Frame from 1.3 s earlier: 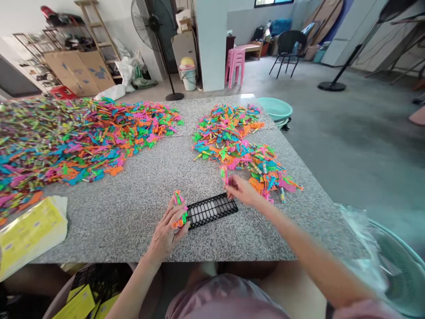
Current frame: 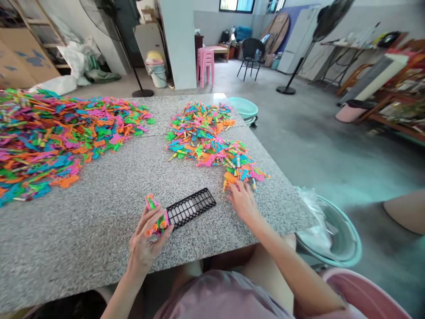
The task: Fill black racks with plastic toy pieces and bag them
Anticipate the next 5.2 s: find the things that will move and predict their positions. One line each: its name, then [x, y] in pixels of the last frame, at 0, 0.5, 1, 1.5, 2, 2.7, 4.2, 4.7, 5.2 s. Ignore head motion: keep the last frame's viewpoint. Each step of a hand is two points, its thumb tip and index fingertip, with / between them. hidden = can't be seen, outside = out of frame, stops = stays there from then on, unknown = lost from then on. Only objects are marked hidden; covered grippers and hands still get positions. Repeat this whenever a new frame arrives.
blue and orange toy gun bunch: hidden [236, 194] [198, 199] [172, 210] [174, 209] [160, 213] hidden hidden hidden
orange toy gun bunch: hidden [227, 180] [227, 180] [227, 180] [227, 180] [227, 180] [190, 204] [181, 217] [166, 220]
right hand: [227, 199]/[225, 189] [248, 184]/[241, 185] [201, 209]/[200, 204] [168, 215]/[164, 210] [169, 213]/[166, 208] [212, 190]/[200, 183] [180, 222]/[184, 221] [176, 228]/[175, 225] [204, 205]/[195, 200]

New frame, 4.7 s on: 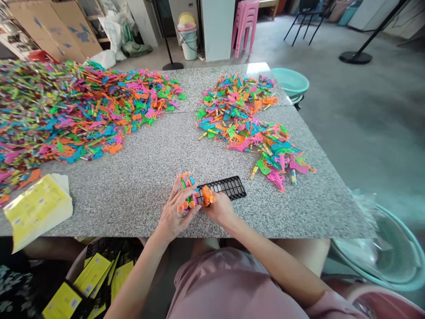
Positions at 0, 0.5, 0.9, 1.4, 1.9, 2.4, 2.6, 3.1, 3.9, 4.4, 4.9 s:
orange toy gun bunch: [207, 196] [196, 196] [196, 196] [196, 199] [196, 200] [196, 199] [196, 200] hidden hidden hidden hidden
green and orange toy gun bunch: [262, 166] [262, 166] [253, 164] [247, 163] [244, 156] [242, 164] [217, 171] [199, 181] [197, 187] hidden hidden
blue and green toy gun bunch: hidden hidden hidden hidden hidden [229, 153] [229, 153] [229, 153] [221, 162] [211, 191] [212, 188]
left hand: [197, 206]/[198, 194] [201, 203]/[202, 193] [199, 204]/[200, 194] [200, 205]/[200, 194] [201, 205]/[200, 194] [201, 206]/[201, 195] [200, 206]/[200, 195] [202, 206]/[201, 196] [198, 211]/[196, 189] [203, 213]/[206, 196] [203, 206]/[205, 185]
right hand: [203, 204]/[202, 201] [233, 188]/[224, 182] [247, 184]/[241, 186] [247, 175]/[253, 171] [245, 169]/[249, 167] [239, 179]/[241, 178] [214, 187]/[215, 182] [200, 187]/[195, 181] [227, 171]/[230, 170] [205, 205]/[206, 204] [207, 199]/[208, 199]

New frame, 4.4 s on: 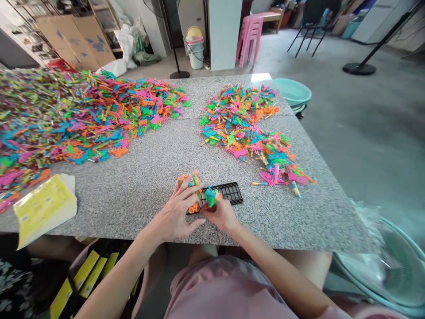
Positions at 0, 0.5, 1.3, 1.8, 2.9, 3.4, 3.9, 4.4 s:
blue and green toy gun bunch: [211, 197] [212, 195] [201, 196] [203, 197] hidden hidden hidden hidden
pink toy gun bunch: [270, 178] [270, 178] [270, 178] [262, 190] [199, 184] [202, 186] hidden hidden
pink and blue toy gun bunch: hidden hidden hidden hidden [253, 175] [253, 175] [247, 178] [232, 192]
left hand: [201, 219]/[205, 202] [202, 212]/[204, 191] [204, 208]/[206, 193] [204, 209]/[204, 196] [202, 207]/[204, 197] [201, 207]/[205, 193] [201, 208]/[204, 197] [202, 205]/[204, 198]
right hand: [204, 211]/[205, 210] [207, 205]/[207, 205] [204, 209]/[203, 204] [272, 213]/[263, 208] [200, 189]/[197, 183] [248, 174]/[236, 167] [248, 169]/[246, 172] [221, 199]/[221, 194]

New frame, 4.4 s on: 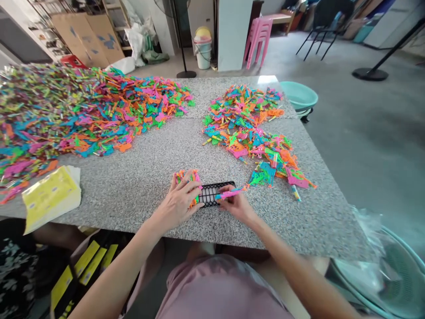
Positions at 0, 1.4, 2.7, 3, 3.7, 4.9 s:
pink and blue toy gun bunch: [230, 192] [199, 193] hidden hidden hidden hidden
blue and green toy gun bunch: [262, 175] [262, 175] [207, 183] [203, 181] hidden hidden
green and blue toy gun bunch: hidden hidden hidden hidden [266, 152] [220, 198]
left hand: [201, 203]/[203, 196] [202, 205]/[209, 190] [199, 204]/[202, 200] [199, 203]/[209, 193] [201, 204]/[206, 196] [200, 203]/[210, 186]
right hand: [220, 199]/[221, 193] [202, 206]/[201, 203] [203, 186]/[200, 182] [198, 184]/[194, 181] [267, 157]/[268, 151] [211, 198]/[214, 197]

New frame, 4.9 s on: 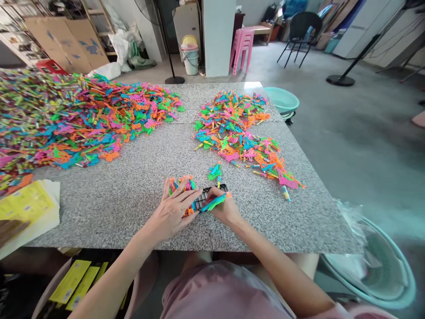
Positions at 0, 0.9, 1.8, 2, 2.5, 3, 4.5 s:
green and blue toy gun bunch: [214, 203] [195, 202] hidden hidden hidden hidden hidden
green and blue toy gun bunch: [215, 173] [215, 172] [197, 190] [199, 195] hidden hidden hidden
pink and green toy gun bunch: [290, 182] [290, 182] [290, 182] [290, 182] [271, 188] [209, 199] [202, 197]
green and orange toy gun bunch: hidden hidden hidden hidden [289, 187] [289, 187] [258, 194]
right hand: [206, 204]/[209, 202] [206, 193]/[211, 184] [191, 188]/[188, 187] [215, 190]/[212, 179] [257, 201]/[262, 201] [203, 208]/[202, 206] [264, 203]/[269, 203]

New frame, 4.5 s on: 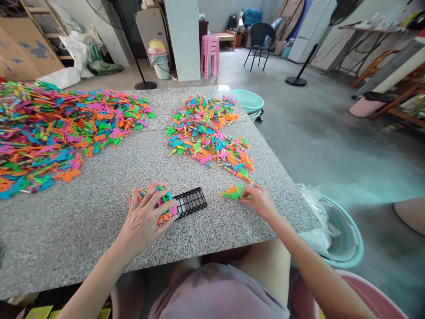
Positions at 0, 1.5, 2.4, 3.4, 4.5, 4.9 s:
green and orange toy gun bunch: [233, 192] [170, 192] hidden hidden hidden hidden
orange and blue toy gun bunch: hidden hidden [220, 154] [189, 202] [175, 204] [176, 207]
left hand: [172, 215]/[176, 205] [173, 215]/[181, 205] [174, 216]/[177, 205] [173, 216]/[178, 208] [177, 215]/[181, 193] [176, 216]/[179, 195]
right hand: [239, 199]/[243, 199] [174, 202]/[166, 196] [221, 167]/[213, 160] [186, 214]/[183, 214] [200, 212]/[197, 208] [181, 217]/[179, 212]

